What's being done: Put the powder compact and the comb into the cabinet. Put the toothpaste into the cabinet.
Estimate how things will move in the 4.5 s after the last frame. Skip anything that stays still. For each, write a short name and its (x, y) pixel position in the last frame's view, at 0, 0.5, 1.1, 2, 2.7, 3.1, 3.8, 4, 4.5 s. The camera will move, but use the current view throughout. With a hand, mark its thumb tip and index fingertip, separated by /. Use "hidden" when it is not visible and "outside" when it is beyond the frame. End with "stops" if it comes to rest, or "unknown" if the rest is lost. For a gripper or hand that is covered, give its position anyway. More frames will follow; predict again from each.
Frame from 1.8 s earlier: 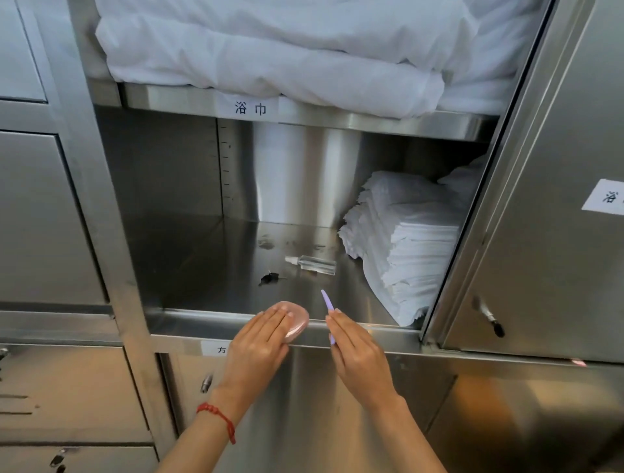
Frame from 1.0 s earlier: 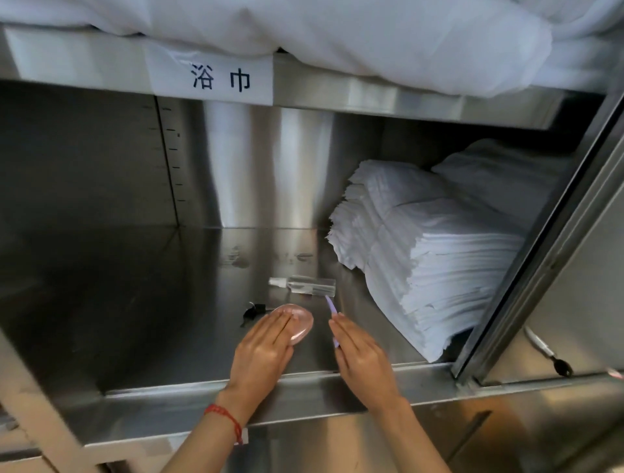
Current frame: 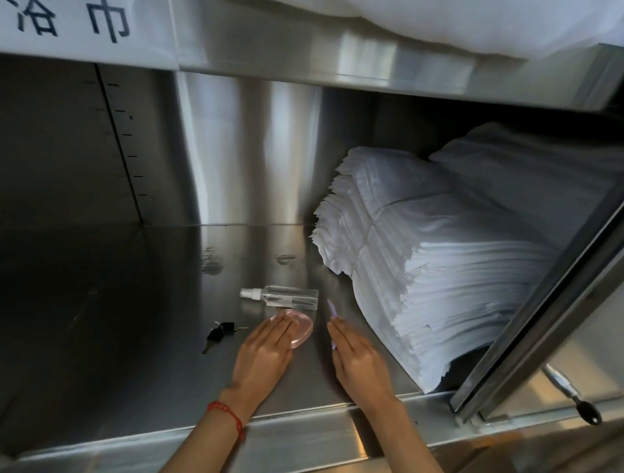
purple hair clip comb: (333, 316) (329, 317) (328, 320) (326, 326) stops
left hand: (279, 358)/(294, 326) (281, 357)/(297, 324) (284, 353)/(299, 323) (292, 357)/(294, 328) (288, 348)/(286, 320) (318, 350)/(318, 324) (413, 385)/(412, 347) (414, 394)/(415, 359) (415, 399)/(424, 363)
right hand: (339, 343)/(330, 326) (332, 352)/(323, 329) (327, 355)/(321, 334) (313, 360)/(320, 336) (307, 351)/(312, 329) (338, 358)/(346, 336) (421, 400)/(433, 377) (423, 407)/(435, 385) (424, 423)/(443, 402)

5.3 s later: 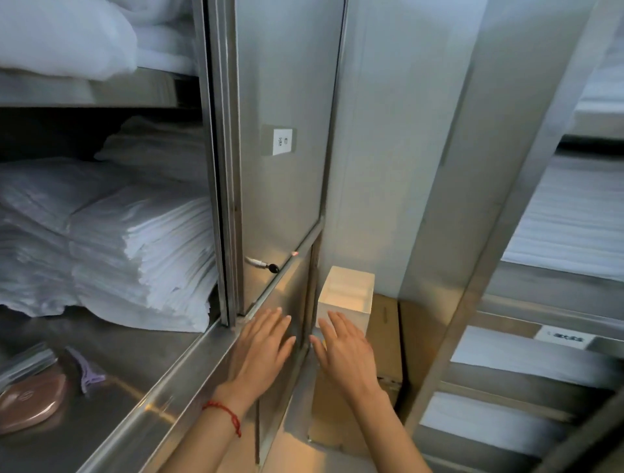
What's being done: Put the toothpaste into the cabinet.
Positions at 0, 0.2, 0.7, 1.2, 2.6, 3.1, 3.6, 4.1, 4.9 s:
left hand: (290, 343)/(286, 320) (330, 328)/(326, 303) (408, 333)/(404, 309) (481, 368)/(482, 345) unknown
right hand: (314, 351)/(324, 331) (350, 350)/(361, 334) (431, 344)/(442, 327) (506, 402)/(531, 390) unknown

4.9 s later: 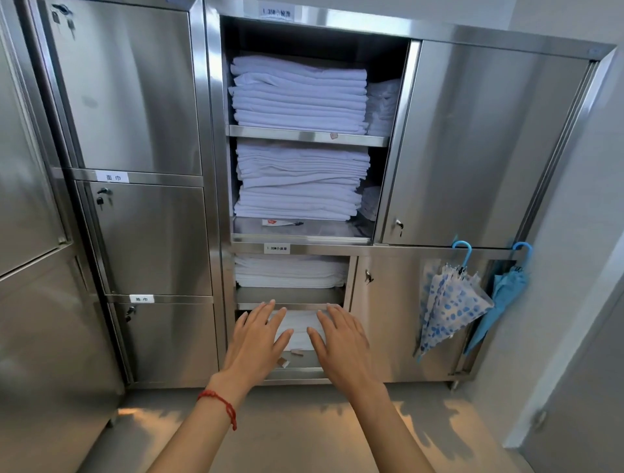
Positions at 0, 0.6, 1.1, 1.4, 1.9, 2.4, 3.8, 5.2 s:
left hand: (291, 323)/(285, 297) (285, 254)/(282, 238) (288, 238)/(286, 225) (295, 230)/(292, 220) (302, 222)/(298, 211) (295, 220)/(292, 211) (287, 226)/(284, 219) (284, 238)/(283, 229)
right hand: (310, 324)/(316, 303) (297, 255)/(303, 244) (296, 237)/(302, 229) (302, 226)/(306, 220) (308, 219)/(309, 212) (300, 217)/(301, 212) (293, 222)/(293, 220) (293, 228)/(294, 224)

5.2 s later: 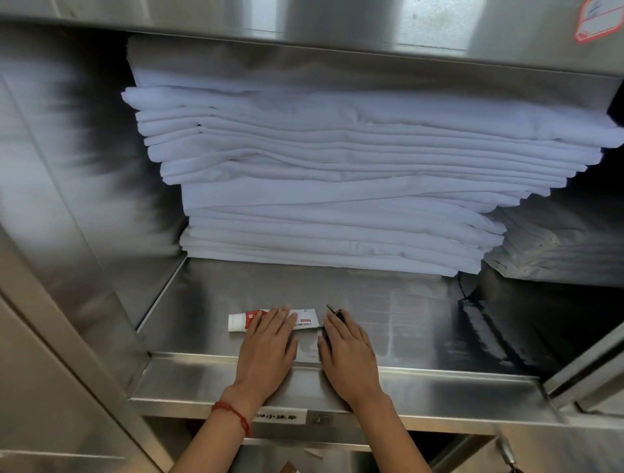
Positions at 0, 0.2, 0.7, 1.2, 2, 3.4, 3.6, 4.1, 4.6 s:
white and red toothpaste tube: (274, 320) (272, 327) (270, 341) (269, 347) (269, 351) (237, 335) (232, 342) (195, 379) (69, 442)
bunch of black-headed keys: (336, 315) (337, 322) (342, 338) (342, 342) (342, 345) (308, 330) (306, 328) (279, 342) (183, 384)
left hand: (294, 350)/(293, 322) (295, 343)/(293, 317) (289, 372)/(286, 340) (282, 384)/(287, 348) (280, 392)/(286, 351) (256, 364)/(258, 331) (255, 366)/(257, 336) (226, 403)/(224, 365) (106, 456)/(102, 417)
right hand: (320, 330)/(322, 307) (321, 338)/(323, 314) (327, 364)/(330, 343) (332, 382)/(332, 354) (334, 384)/(331, 355) (316, 349)/(313, 326) (317, 344)/(311, 323) (297, 342)/(286, 333) (205, 364)/(182, 361)

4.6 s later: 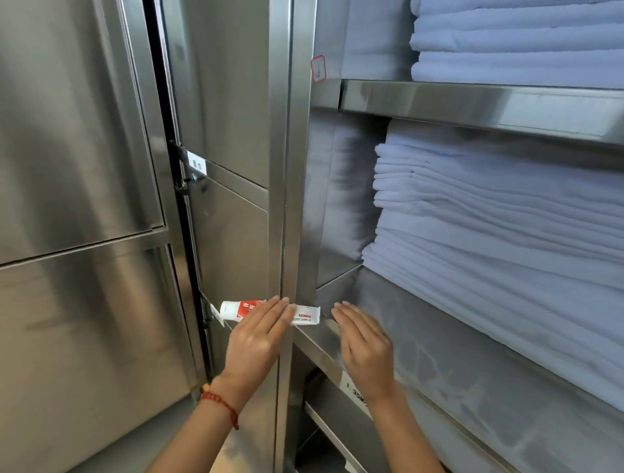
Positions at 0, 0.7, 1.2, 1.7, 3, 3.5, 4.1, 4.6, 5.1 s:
white and red toothpaste tube: (270, 313) (144, 312) (62, 341) outside hidden hidden hidden hidden hidden
bunch of black-headed keys: (331, 318) (208, 299) (144, 303) (57, 350) hidden hidden hidden hidden hidden
left hand: (278, 333)/(289, 308) (155, 313)/(167, 299) (82, 334)/(89, 320) outside unknown
right hand: (347, 314)/(335, 307) (226, 293)/(215, 287) (165, 295)/(147, 290) (83, 333)/(57, 333) unknown

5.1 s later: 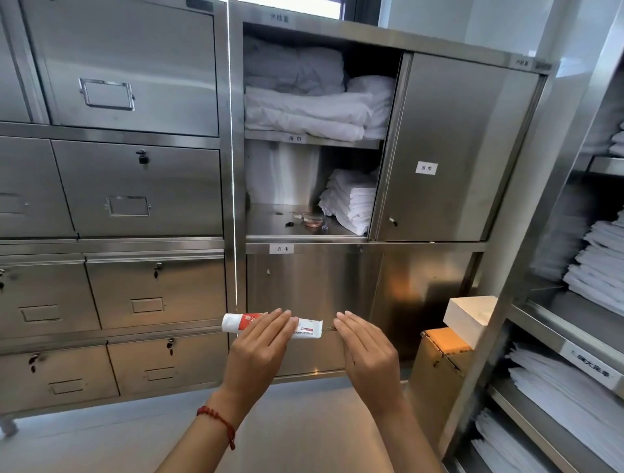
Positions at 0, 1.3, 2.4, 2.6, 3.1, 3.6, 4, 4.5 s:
white and red toothpaste tube: (272, 326) (304, 238) (284, 216) (285, 215) (282, 214) (275, 215) stops
bunch of black-headed keys: (331, 330) (337, 240) (309, 216) (308, 209) (304, 206) (298, 210) (296, 214) (292, 216)
left hand: (286, 350)/(291, 322) (313, 238)/(314, 235) (286, 223)/(292, 213) (290, 227)/(293, 213) (287, 224)/(290, 212) (277, 222)/(282, 212) (278, 216)/(281, 213) (278, 216)/(281, 215)
right hand: (333, 336)/(336, 319) (343, 248)/(339, 236) (317, 214)/(310, 209) (317, 209)/(311, 206) (312, 209)/(305, 206) (305, 212)/(298, 211) (303, 213)/(297, 214) (299, 217)/(292, 218)

